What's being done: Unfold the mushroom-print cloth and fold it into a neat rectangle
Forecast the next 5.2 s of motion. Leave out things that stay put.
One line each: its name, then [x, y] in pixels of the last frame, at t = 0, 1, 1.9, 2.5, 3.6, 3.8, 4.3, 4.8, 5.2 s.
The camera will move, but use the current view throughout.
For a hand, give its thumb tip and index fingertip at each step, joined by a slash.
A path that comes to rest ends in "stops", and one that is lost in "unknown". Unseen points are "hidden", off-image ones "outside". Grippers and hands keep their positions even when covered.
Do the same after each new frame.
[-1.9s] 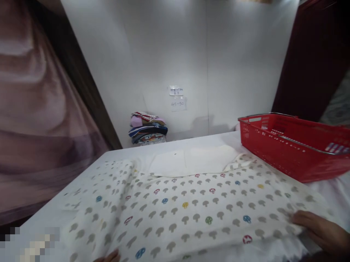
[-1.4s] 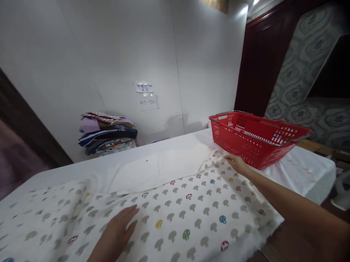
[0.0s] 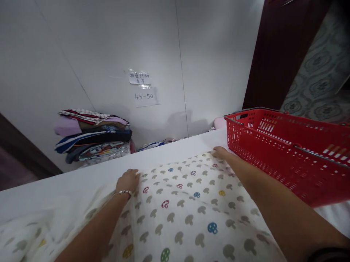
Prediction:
mushroom-print cloth: [175, 215] outside outside outside outside hidden outside outside outside
left hand: [138, 174]/[138, 171] outside outside outside outside outside [159, 237]/[169, 221] outside/[158, 251] outside
right hand: [209, 151]/[210, 150] outside [234, 230]/[238, 227] outside outside outside outside outside outside

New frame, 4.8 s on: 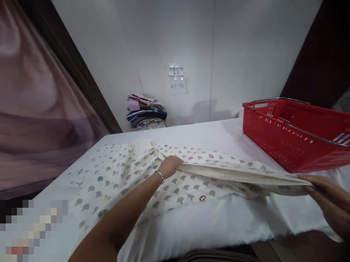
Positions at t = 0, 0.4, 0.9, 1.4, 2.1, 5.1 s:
mushroom-print cloth: [167, 182] [166, 187] [157, 176] [182, 161] [185, 172] [170, 162]
left hand: [180, 164]/[185, 163] [180, 173]/[185, 171] [179, 164]/[182, 163] [161, 112]/[162, 111] [160, 154]/[158, 158] [168, 195]/[167, 199]
right hand: [305, 189]/[299, 179] [304, 183]/[300, 174] [292, 156]/[288, 151] [317, 77]/[315, 75] [302, 124]/[299, 124] unknown

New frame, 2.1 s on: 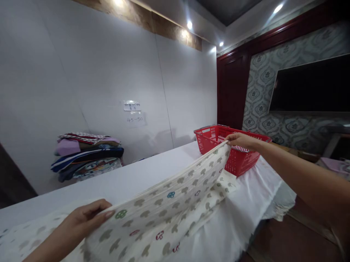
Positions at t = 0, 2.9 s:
mushroom-print cloth: [150, 222] [132, 215]
left hand: [114, 211]/[112, 219] outside

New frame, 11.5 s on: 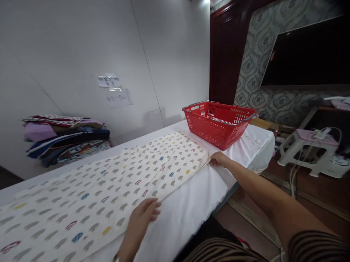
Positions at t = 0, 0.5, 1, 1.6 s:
mushroom-print cloth: [104, 193] [116, 178] [124, 176] [123, 179]
left hand: [157, 202]/[157, 202] [204, 159]/[204, 162] [207, 159]/[208, 160] [209, 162]/[210, 160]

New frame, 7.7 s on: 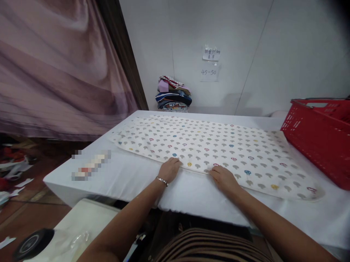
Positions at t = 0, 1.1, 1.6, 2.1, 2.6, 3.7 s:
mushroom-print cloth: [208, 149] [206, 148] [191, 143] [185, 143] [191, 139] [187, 140]
left hand: [178, 166]/[181, 165] [181, 168]/[182, 169] [182, 164]/[182, 168] [179, 167]/[183, 169] [194, 169]/[196, 170] [199, 173]/[200, 170]
right hand: [213, 174]/[209, 176] [213, 176]/[209, 176] [210, 173]/[209, 173] [212, 178]/[209, 176] [215, 178]/[215, 177] [270, 190]/[266, 189]

